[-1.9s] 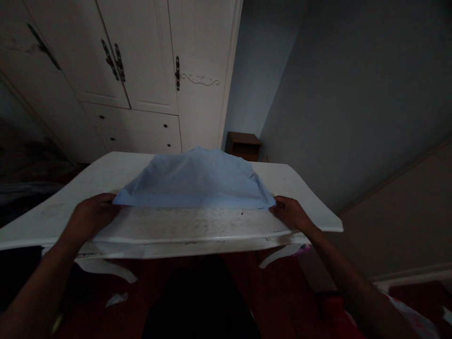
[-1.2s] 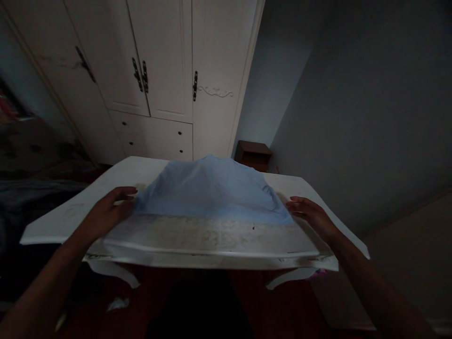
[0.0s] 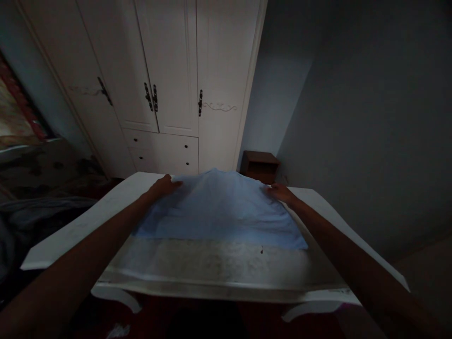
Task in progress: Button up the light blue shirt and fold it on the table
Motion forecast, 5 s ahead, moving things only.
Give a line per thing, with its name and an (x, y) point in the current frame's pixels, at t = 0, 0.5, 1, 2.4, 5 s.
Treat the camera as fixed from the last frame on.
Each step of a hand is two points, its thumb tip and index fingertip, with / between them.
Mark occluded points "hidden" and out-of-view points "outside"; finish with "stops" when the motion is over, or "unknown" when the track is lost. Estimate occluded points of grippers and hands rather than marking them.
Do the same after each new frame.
left hand: (181, 182)/(171, 181) (184, 176)/(177, 180) (180, 173)/(179, 174) (210, 166)/(208, 167) (144, 233)/(141, 225)
right hand: (265, 188)/(268, 194) (265, 182)/(265, 184) (266, 181)/(265, 183) (246, 177)/(242, 178) (302, 245)/(303, 234)

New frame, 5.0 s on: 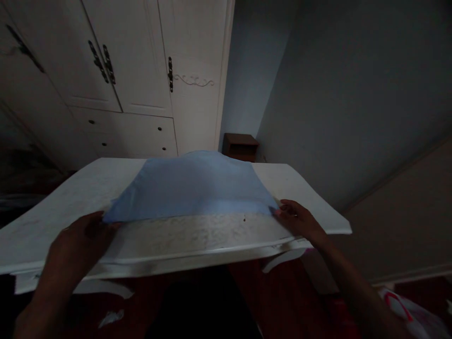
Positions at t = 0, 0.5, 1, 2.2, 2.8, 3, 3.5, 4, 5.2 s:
right hand: (277, 210)/(278, 202) (280, 210)/(276, 206) (278, 210)/(275, 194) (241, 221)/(236, 197) (251, 224)/(248, 199) (251, 223)/(247, 199) (251, 223)/(246, 200) (250, 223)/(245, 200) (111, 175)/(132, 181)

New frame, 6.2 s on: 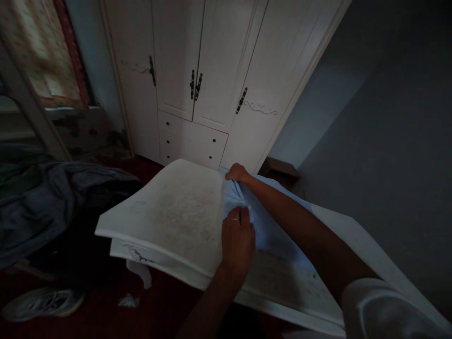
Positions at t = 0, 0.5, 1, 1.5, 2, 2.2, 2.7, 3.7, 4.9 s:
light blue shirt: (267, 224) (286, 225) (297, 208) (298, 220) (295, 222) (296, 222) (298, 222) (312, 231) (331, 230)
left hand: (248, 225)/(247, 208) (263, 218)/(269, 200) (350, 250)/(344, 233) (367, 272)/(353, 254) (372, 295)/(351, 256) (358, 275)/(354, 254) (381, 298)/(360, 259) (304, 245)/(305, 220) (308, 250)/(314, 243)
right hand: (227, 179)/(231, 174) (251, 170)/(253, 170) (307, 186)/(308, 187) (316, 204)/(317, 206) (312, 207)/(311, 207) (313, 203)/(312, 202) (322, 206)/(324, 197) (300, 204)/(297, 198) (326, 251)/(316, 230)

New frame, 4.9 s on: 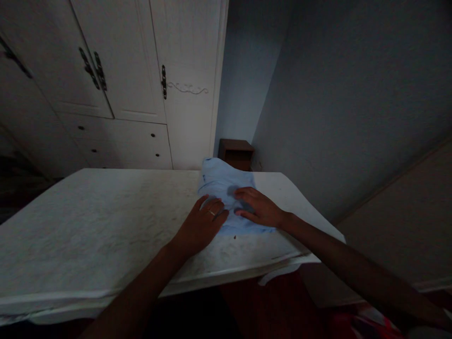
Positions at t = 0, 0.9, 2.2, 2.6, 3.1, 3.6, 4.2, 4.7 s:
light blue shirt: (229, 196) (229, 196) (223, 197) (225, 204) stops
left hand: (222, 221)/(227, 212) (216, 216)/(227, 206) (224, 210)/(229, 205) (205, 205)/(198, 220) (197, 213)/(199, 222) (198, 221)/(193, 227) (202, 234)/(207, 231) (198, 244)/(204, 245)
right hand: (237, 215)/(231, 199) (254, 225)/(248, 222) (206, 167)/(209, 164) (208, 166)/(210, 164) (210, 166)/(210, 164) stops

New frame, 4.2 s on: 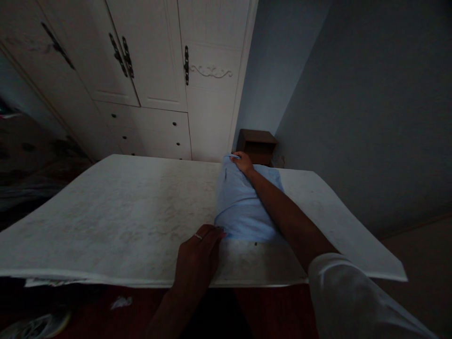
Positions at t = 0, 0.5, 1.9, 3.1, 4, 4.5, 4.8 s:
light blue shirt: (245, 203) (244, 204) (253, 194) (256, 202) (259, 198) (251, 193) (245, 194)
left hand: (220, 237)/(225, 234) (215, 246)/(221, 247) (273, 244)/(269, 219) (239, 182)/(238, 173) (257, 206)/(250, 185) (283, 255)/(276, 213) (280, 259)/(279, 221)
right hand: (231, 158)/(231, 156) (232, 157)/(232, 157) (265, 184)/(269, 179) (286, 186)/(287, 189) (267, 169)/(267, 170) unknown

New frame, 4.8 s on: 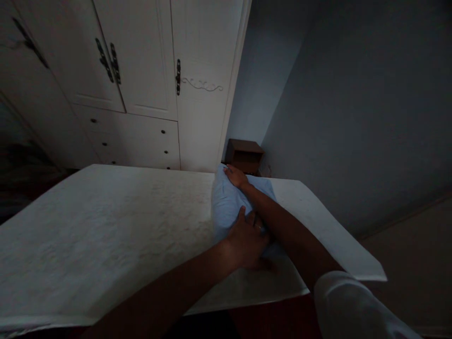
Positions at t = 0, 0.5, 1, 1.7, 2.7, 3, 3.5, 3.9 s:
light blue shirt: (240, 204) (239, 205) (246, 205) (248, 210) (250, 214) (250, 214) (252, 210) (256, 219)
left hand: (281, 271)/(276, 231) (281, 271)/(279, 234) (295, 274)/(280, 240) (319, 293)/(310, 256) (208, 229)/(206, 228) (217, 231)/(215, 231) (246, 219)/(240, 215) (244, 224)/(241, 216)
right hand: (224, 168)/(225, 166) (227, 168)/(230, 168) (252, 182)/(255, 176) (252, 185)/(255, 178) (271, 205)/(269, 193) (270, 257)/(261, 226) (277, 270)/(268, 234) (288, 325)/(265, 299)

